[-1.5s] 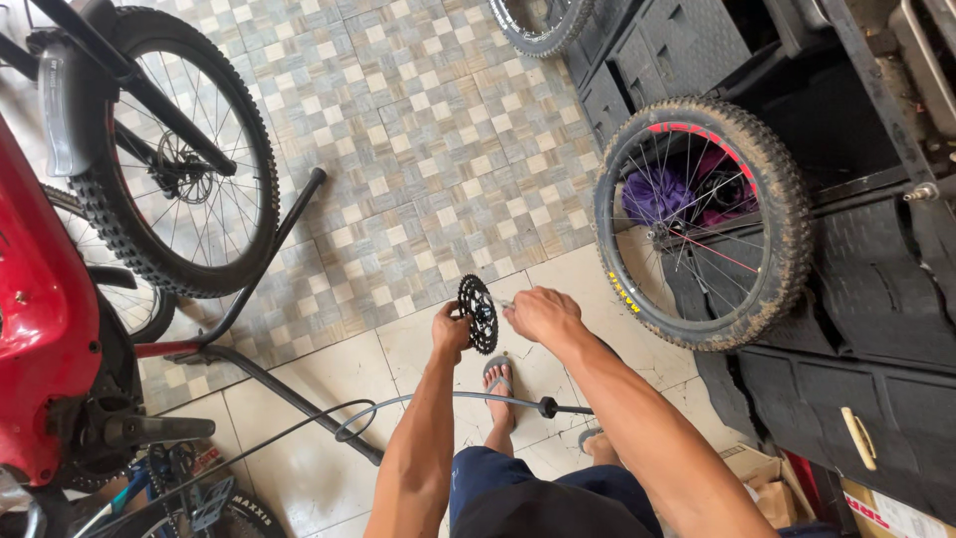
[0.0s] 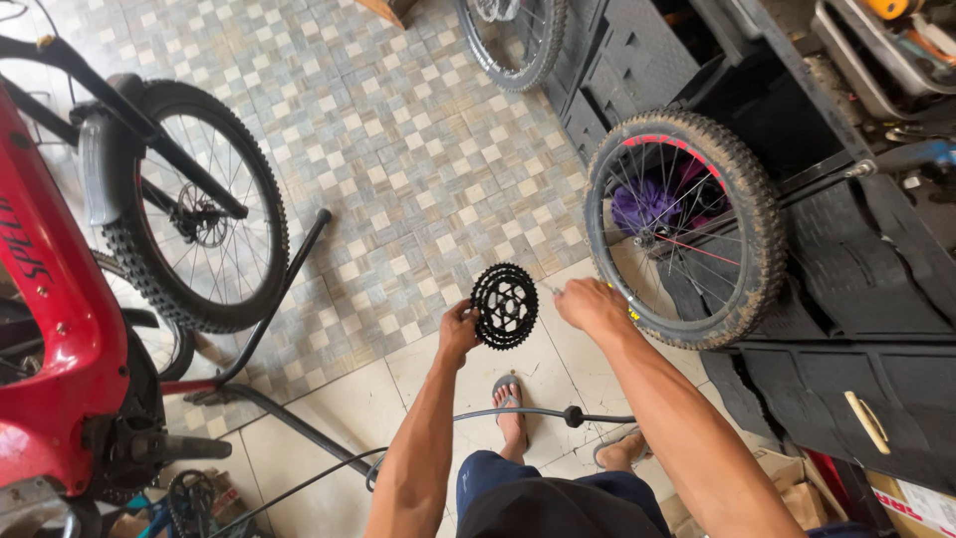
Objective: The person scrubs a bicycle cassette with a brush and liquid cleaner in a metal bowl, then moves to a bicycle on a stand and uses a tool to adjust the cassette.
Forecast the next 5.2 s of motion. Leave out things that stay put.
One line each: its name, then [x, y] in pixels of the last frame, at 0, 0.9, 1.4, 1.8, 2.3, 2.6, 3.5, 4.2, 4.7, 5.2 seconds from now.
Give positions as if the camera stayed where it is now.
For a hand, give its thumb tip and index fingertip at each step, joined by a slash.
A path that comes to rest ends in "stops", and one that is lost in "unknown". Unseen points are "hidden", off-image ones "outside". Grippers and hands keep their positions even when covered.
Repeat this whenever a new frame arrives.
black bicycle cassette: [505, 306] [514, 267] [453, 275] [448, 291] [465, 294] [463, 292] [480, 300] [490, 301] [489, 282] [485, 270]
metal air blow gun with hose: [562, 296] [580, 273] [530, 318] [511, 323] [517, 315] [518, 316] [506, 293] [535, 284] [528, 297] [527, 286]
left hand: [478, 308]/[479, 299] [450, 260]/[493, 252] [402, 268]/[435, 263] [398, 289]/[428, 280] [410, 291]/[444, 282] [412, 288]/[444, 280] [437, 285]/[469, 281] [453, 275]/[476, 281] [457, 255]/[478, 260] [448, 250]/[467, 249]
right hand: [552, 298]/[569, 305] [560, 273]/[569, 283] [522, 331]/[534, 328] [506, 327]/[520, 328] [515, 324]/[528, 328] [510, 331]/[522, 332] [504, 303]/[519, 307] [529, 293]/[543, 300] [519, 300]/[536, 313] [524, 297]/[540, 300]

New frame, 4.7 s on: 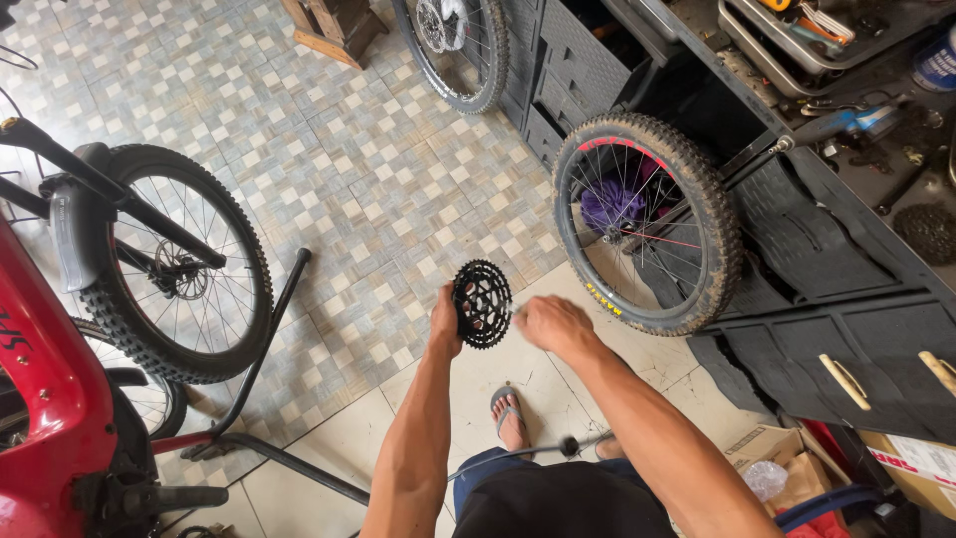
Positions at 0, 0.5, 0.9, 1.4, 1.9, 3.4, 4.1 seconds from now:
black bicycle cassette: [481, 303] [475, 293] [478, 288] [479, 277] [462, 265] [480, 263] [465, 248]
metal air blow gun with hose: [520, 314] [517, 303] [512, 290] [497, 296] [495, 280] [480, 267] [562, 221]
left hand: [447, 282]/[467, 284] [437, 279]/[455, 274] [438, 273]/[460, 270] [437, 264]/[461, 260] [414, 251]/[444, 248] [437, 244]/[464, 247] [406, 242]/[443, 234]
right hand: [512, 318]/[530, 328] [516, 315]/[532, 315] [506, 303]/[520, 307] [499, 299]/[514, 303] [491, 293]/[507, 295] [495, 275]/[509, 273] [548, 259]/[566, 257]

